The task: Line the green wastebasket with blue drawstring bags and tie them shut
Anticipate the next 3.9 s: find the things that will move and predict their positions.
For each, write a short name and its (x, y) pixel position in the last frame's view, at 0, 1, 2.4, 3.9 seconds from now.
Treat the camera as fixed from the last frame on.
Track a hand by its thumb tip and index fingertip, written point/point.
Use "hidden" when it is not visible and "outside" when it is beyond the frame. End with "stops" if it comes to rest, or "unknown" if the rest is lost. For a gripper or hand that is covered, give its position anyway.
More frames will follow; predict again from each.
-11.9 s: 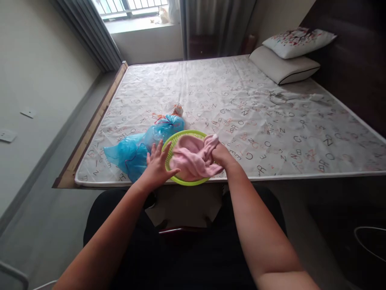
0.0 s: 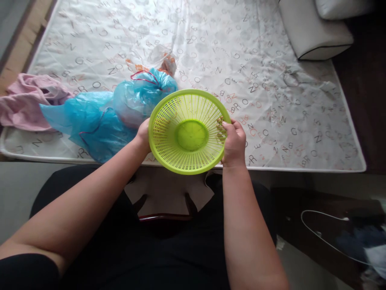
green plastic wastebasket: (190, 132) (190, 132) (190, 133) (181, 137)
right hand: (223, 122)/(224, 119) (223, 122)/(223, 119) (223, 124)/(222, 121) (209, 125)/(210, 123)

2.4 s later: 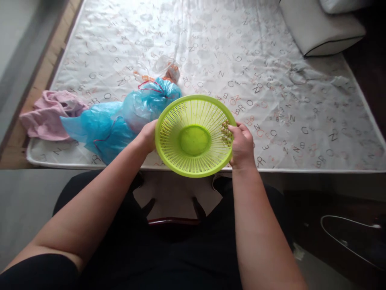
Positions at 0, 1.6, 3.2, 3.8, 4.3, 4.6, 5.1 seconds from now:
green plastic wastebasket: (195, 136) (186, 140) (180, 146) stops
empty blue drawstring bag: (101, 130) (107, 135) (180, 133) (184, 139) (185, 154) (184, 144) (182, 128)
right hand: (227, 126)/(227, 124) (214, 128)/(214, 126) (190, 150)/(189, 148) (192, 156)/(191, 159) (203, 134)/(200, 133) (228, 124)/(229, 125) (239, 125)/(244, 120)

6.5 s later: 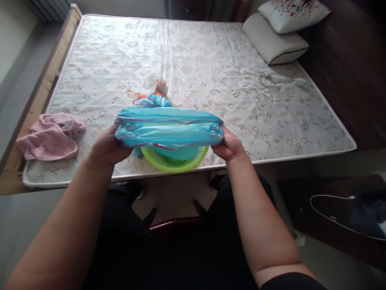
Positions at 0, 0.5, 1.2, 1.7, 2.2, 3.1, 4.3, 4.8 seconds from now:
green plastic wastebasket: (175, 147) (175, 147) (175, 147) (173, 160) (176, 160) (172, 147) (187, 164) (187, 165)
empty blue drawstring bag: (170, 131) (178, 153) (174, 147) (174, 161) (176, 161) (174, 151) (187, 164) (189, 163)
left hand: (133, 117)/(145, 119) (146, 162)/(145, 166) (141, 133)/(140, 123) (146, 131)/(146, 134) (158, 139)/(159, 136) (148, 140)/(147, 135) (171, 141)/(175, 135) (173, 151)/(177, 137)
right hand: (215, 115)/(207, 124) (208, 138)/(203, 143) (208, 130)/(206, 122) (200, 131)/(198, 134) (199, 135)/(202, 138) (203, 127)/(201, 137) (174, 169)/(173, 171) (175, 167)/(174, 168)

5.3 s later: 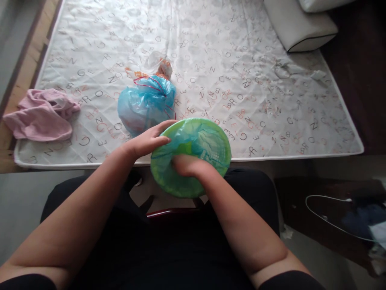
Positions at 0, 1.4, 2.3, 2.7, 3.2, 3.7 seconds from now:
green plastic wastebasket: (191, 157) (189, 153) (189, 152) (190, 153) (193, 159) (193, 165)
empty blue drawstring bag: (191, 155) (187, 153) (189, 150) (188, 153) (192, 158) (191, 164)
left hand: (173, 140)/(181, 122) (167, 135)/(176, 119) (169, 133)/(176, 120) (169, 135)/(177, 120) (175, 140)/(184, 125) (178, 146)/(188, 130)

